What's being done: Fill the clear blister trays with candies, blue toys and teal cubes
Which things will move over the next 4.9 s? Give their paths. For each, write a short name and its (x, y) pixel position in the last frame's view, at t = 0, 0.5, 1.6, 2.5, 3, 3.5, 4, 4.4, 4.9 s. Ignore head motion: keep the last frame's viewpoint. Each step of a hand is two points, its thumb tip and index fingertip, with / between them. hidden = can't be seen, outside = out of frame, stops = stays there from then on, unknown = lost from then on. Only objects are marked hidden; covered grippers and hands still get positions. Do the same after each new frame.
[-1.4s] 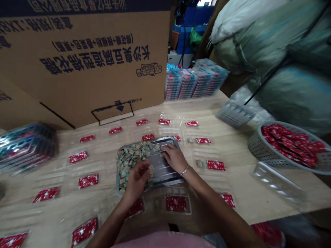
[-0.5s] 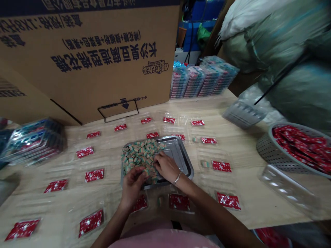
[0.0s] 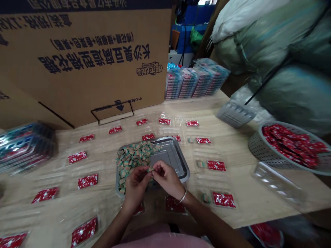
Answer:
metal tray of small packets: (152, 164) (152, 164) (150, 167) (215, 197) (213, 194) stops
small tan and teal packet stack: (151, 170) (183, 126) (180, 122) stops
left hand: (151, 173)/(148, 168) (145, 171)/(137, 160) (117, 168)/(116, 166) (176, 200)/(173, 192) (172, 185)/(172, 186) (195, 191)/(192, 183) (202, 196)/(200, 191) (199, 192)/(196, 186) (200, 192)/(198, 188)
right hand: (153, 172)/(152, 169) (178, 132)/(178, 131) (179, 149)/(177, 146) (243, 180)/(239, 173) (191, 188)/(188, 187) (206, 192)/(204, 190) (202, 193)/(200, 191) (201, 191)/(200, 188) (204, 191)/(202, 191)

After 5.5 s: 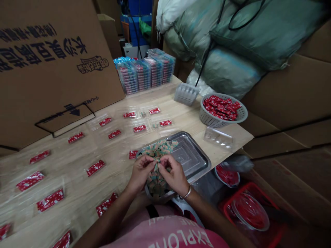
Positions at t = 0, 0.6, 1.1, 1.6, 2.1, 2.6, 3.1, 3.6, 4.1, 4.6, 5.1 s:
small tan and teal packet stack: (157, 162) (154, 166) (151, 163) (149, 165) (154, 165) (148, 165) (151, 163) (150, 167) stops
left hand: (157, 162)/(154, 163) (153, 161)/(151, 161) (153, 161)/(151, 162) (152, 163)/(150, 163) (156, 168)/(153, 164) (151, 167)/(150, 165) (151, 166)/(151, 161) (151, 168)/(149, 163) (150, 165)/(147, 162) (150, 168)/(149, 164) (148, 171)/(147, 168)
right hand: (158, 166)/(159, 164) (162, 173)/(160, 175) (156, 170)/(152, 166) (154, 168)/(150, 169) (171, 146)/(167, 145) (176, 143)/(173, 143) (154, 165)/(152, 165) (156, 165)/(156, 167) (157, 169)/(157, 172) (156, 168)/(156, 170) (152, 169)/(151, 162)

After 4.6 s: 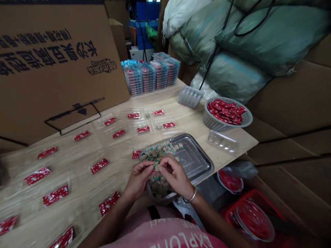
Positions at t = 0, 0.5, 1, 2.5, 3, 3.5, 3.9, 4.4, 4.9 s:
small tan and teal packet stack: (156, 166) (154, 165) (144, 168) (120, 159) (122, 157) (124, 156) stops
left hand: (154, 168)/(153, 164) (152, 171)/(151, 168) (146, 173)/(145, 166) (121, 170)/(123, 170) (123, 165)/(128, 160) (125, 163)/(129, 157) (124, 164)/(127, 158) (160, 164)/(159, 164) (163, 170)/(166, 169)
right hand: (160, 168)/(160, 170) (156, 169)/(155, 162) (150, 171)/(141, 166) (125, 156)/(123, 155) (126, 153)/(125, 155) (175, 135)/(173, 136) (183, 146)/(180, 145) (187, 149)/(183, 149) (165, 167)/(165, 166)

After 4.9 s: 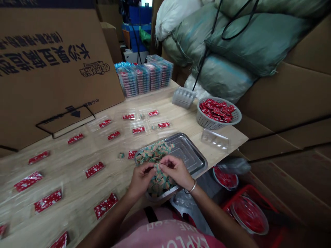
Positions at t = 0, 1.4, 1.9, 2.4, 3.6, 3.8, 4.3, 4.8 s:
small tan and teal packet stack: (157, 166) (155, 168) (150, 169) (140, 170) (125, 128) (124, 132) (127, 131) (127, 131)
left hand: (157, 168)/(160, 168) (156, 172)/(157, 172) (154, 172)/(153, 172) (144, 172)/(144, 171) (120, 168)/(119, 163) (128, 170)/(128, 167) (145, 165)/(148, 165) (152, 163)/(151, 161)
right hand: (159, 166)/(159, 164) (161, 169)/(160, 172) (172, 146)/(169, 146) (143, 171)/(142, 173) (128, 131)/(127, 129) (127, 131)/(128, 131) (161, 148)/(160, 150) (158, 156)/(159, 156)

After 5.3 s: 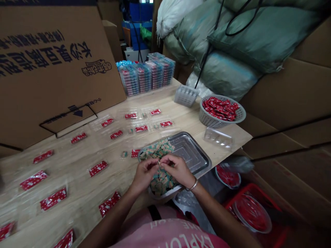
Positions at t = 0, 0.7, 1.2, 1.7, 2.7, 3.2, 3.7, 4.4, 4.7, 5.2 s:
small tan and teal packet stack: (159, 163) (160, 165) (155, 166) (156, 165) (159, 164) (158, 168) (155, 167) (159, 168) (157, 168) (151, 169)
left hand: (161, 166)/(161, 163) (161, 167)/(160, 163) (156, 168)/(153, 164) (158, 168)/(156, 164) (159, 167)/(156, 160) (158, 169)/(155, 166) (157, 169)/(155, 165) (159, 170)/(157, 166) (157, 174)/(154, 166) (151, 175)/(148, 168)
right hand: (161, 164)/(160, 165) (161, 165)/(161, 166) (166, 161)/(164, 161) (169, 160)/(165, 160) (163, 163)/(163, 161) (159, 167)/(159, 167) (163, 154)/(161, 154) (161, 169)/(162, 168) (160, 169)/(160, 171) (155, 171)/(152, 169)

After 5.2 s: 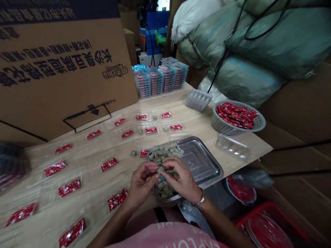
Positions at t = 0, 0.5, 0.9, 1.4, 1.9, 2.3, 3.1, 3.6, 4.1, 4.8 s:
small tan and teal packet stack: (160, 169) (143, 142) (135, 115) (129, 118) (131, 117) (131, 117) hidden hidden hidden hidden
small tan and teal packet stack: hidden hidden hidden hidden hidden hidden hidden (174, 160) (175, 165) (173, 167)
left hand: (160, 175)/(157, 168) (135, 169)/(131, 163) (124, 169)/(121, 164) (120, 172)/(119, 169) (124, 171)/(125, 168) (154, 158)/(156, 161) (172, 157)/(170, 158) (172, 161)/(172, 164) (173, 165)/(171, 164) (174, 168)/(172, 165)
right hand: (165, 172)/(161, 170) (145, 144)/(145, 145) (135, 114)/(136, 115) (127, 118)/(129, 117) (135, 120)/(136, 121) (181, 153)/(180, 156) (184, 166)/(183, 165) (181, 169)/(179, 166) (179, 167)/(180, 164) (174, 168)/(175, 167)

